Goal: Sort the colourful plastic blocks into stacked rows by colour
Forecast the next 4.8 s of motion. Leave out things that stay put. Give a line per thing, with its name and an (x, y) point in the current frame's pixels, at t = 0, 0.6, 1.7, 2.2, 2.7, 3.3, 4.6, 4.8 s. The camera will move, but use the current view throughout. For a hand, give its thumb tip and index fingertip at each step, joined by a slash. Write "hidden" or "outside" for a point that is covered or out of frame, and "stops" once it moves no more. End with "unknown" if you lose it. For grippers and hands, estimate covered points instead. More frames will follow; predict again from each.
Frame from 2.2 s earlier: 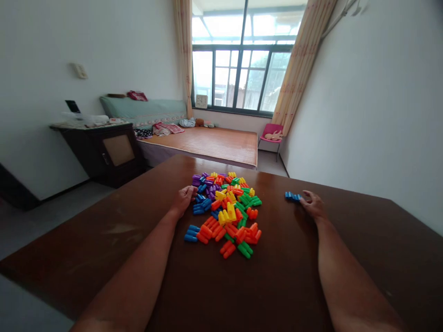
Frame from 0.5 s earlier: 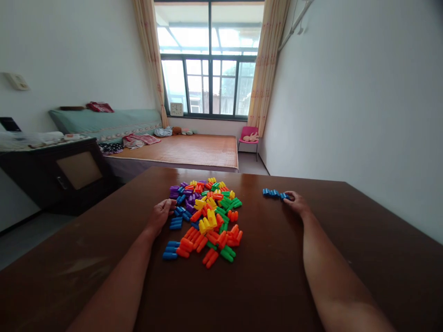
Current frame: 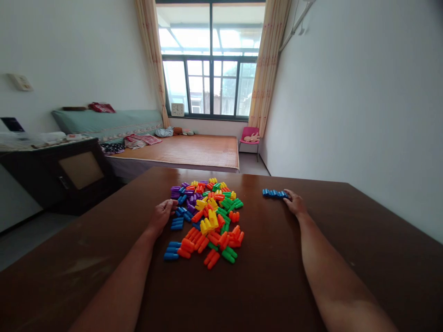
blue plastic block: hidden hidden hidden hidden (183, 212) (272, 188) (282, 198) (282, 198)
left hand: (175, 199)/(178, 203) (175, 199)/(179, 203) (184, 209)/(186, 204) (183, 219)/(186, 207) (186, 216)/(190, 203) (182, 207)/(185, 201) (185, 213)/(185, 204) (184, 213)/(182, 208)
right hand: (285, 199)/(284, 191) (279, 200)/(272, 198) (275, 200)/(270, 198) (269, 202)/(265, 200) (188, 218)/(183, 210) (270, 184)/(272, 181) (252, 188)/(251, 187) (246, 189)/(246, 189)

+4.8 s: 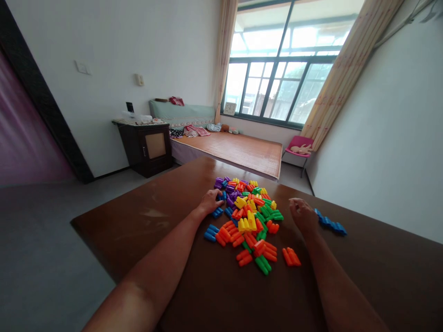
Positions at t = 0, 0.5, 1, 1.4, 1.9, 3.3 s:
blue plastic block: (222, 196) (240, 199) (328, 205) (333, 219) hidden hidden
left hand: (224, 202)/(223, 197) (238, 202)/(238, 202) (220, 186)/(221, 188) (221, 187)/(222, 188) (220, 187)/(221, 189) (222, 196)/(224, 196)
right hand: (292, 202)/(291, 202) (245, 208)/(240, 197) (326, 204)/(331, 201) (329, 215)/(334, 217) unknown

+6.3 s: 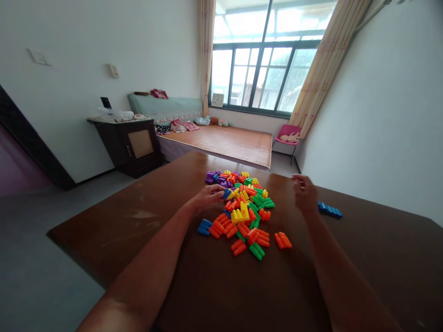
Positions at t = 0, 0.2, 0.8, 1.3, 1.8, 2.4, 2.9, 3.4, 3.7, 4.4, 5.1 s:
blue plastic block: (227, 194) (232, 193) (302, 207) (302, 208) (302, 207) (302, 205) (302, 205) (302, 205) (302, 205) (302, 205) hidden
blue plastic block: (204, 227) (204, 227) (204, 227) (205, 228) (210, 203) (251, 184) (315, 203) (312, 207) (312, 209) hidden hidden
left hand: (226, 194)/(228, 193) (228, 195)/(232, 193) (220, 188)/(221, 186) (211, 225)/(218, 216) (215, 208)/(212, 202) (228, 188)/(227, 189) (218, 187)/(216, 189) (220, 188)/(218, 191) (221, 189)/(219, 191) (226, 205)/(225, 204) (233, 218)/(230, 211)
right hand: (296, 182)/(292, 178) (247, 193)/(245, 188) (304, 205)/(309, 212) (300, 204)/(307, 207) (276, 191)/(278, 193) (254, 188)/(255, 182) (319, 204)/(326, 202) (313, 202)/(315, 206) (320, 209)/(322, 212) (310, 204)/(311, 204) (288, 202)/(286, 199)

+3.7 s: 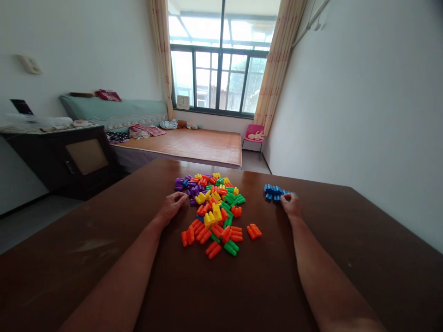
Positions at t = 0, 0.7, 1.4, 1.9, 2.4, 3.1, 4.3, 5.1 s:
blue plastic block: hidden hidden (197, 215) (202, 205) (237, 193) (285, 200) hidden (282, 202)
yellow plastic block: hidden hidden hidden (201, 199) (201, 199) (201, 199) (183, 205) (185, 207)
left hand: (190, 196)/(189, 199) (197, 212)/(197, 211) (206, 223)/(204, 217) (203, 205)/(200, 201) (208, 204)/(210, 200) (186, 196)/(187, 194) (211, 218)/(211, 212) (214, 207)/(214, 201)
right hand: (283, 197)/(284, 199) (274, 194)/(275, 194) (256, 196)/(254, 194) (247, 195)/(245, 194) (243, 192)/(242, 189) (291, 196)/(292, 197) (276, 193)/(275, 194) (243, 195)/(240, 192)

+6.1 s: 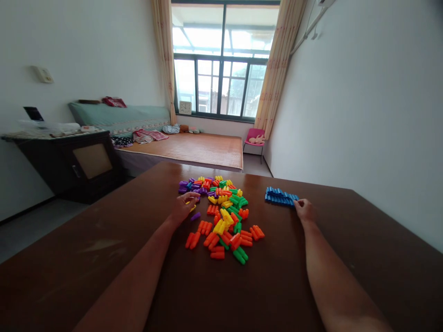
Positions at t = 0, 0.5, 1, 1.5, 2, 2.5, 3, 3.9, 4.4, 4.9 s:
blue plastic block: (293, 199) (295, 200) (284, 194) (295, 199) (299, 202) (284, 198) hidden hidden hidden hidden
blue plastic block: hidden hidden hidden (192, 182) (192, 182) (192, 182) (192, 182) (191, 183) (190, 184) (259, 200)
left hand: (200, 198)/(200, 197) (184, 194)/(186, 192) (186, 196)/(188, 193) (188, 197)/(189, 195) (189, 198)/(190, 196) (189, 197)/(190, 195) (189, 197)/(191, 196) (197, 188)/(196, 186) (191, 188)/(192, 183) (258, 205)/(264, 202)
right hand: (294, 200)/(297, 205) (293, 200)/(296, 203) (284, 194)/(288, 195) (300, 198)/(300, 193) (298, 203)/(301, 203) (277, 198)/(284, 199) (268, 204)/(263, 205) (265, 208)/(262, 207) (272, 197)/(263, 200) (280, 204)/(277, 203)

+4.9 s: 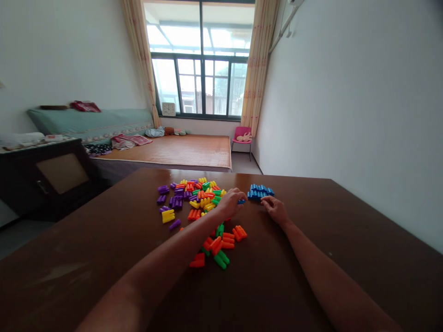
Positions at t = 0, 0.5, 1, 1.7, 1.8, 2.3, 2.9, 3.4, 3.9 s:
blue plastic block: (241, 200) (251, 193) hidden hidden hidden (259, 201) (259, 201) (259, 201) (276, 192)
orange plastic block: (239, 233) (239, 233) (239, 233) (239, 233) (239, 233) (250, 225) (231, 219) stops
left hand: (240, 205)/(246, 202) (253, 194)/(252, 190) (250, 202)/(246, 192) (257, 196)/(253, 185) (257, 197)/(252, 185) (227, 282)/(238, 263) (213, 247)/(212, 239) (208, 246)/(209, 238) (208, 241)/(209, 233)
right hand: (263, 202)/(261, 200) (273, 198)/(271, 196) (266, 201)/(274, 190) (264, 195)/(268, 187) (265, 196)/(270, 187) (248, 237)/(247, 218) (244, 224)/(241, 219) (255, 212)/(257, 207) (270, 193)/(275, 191)

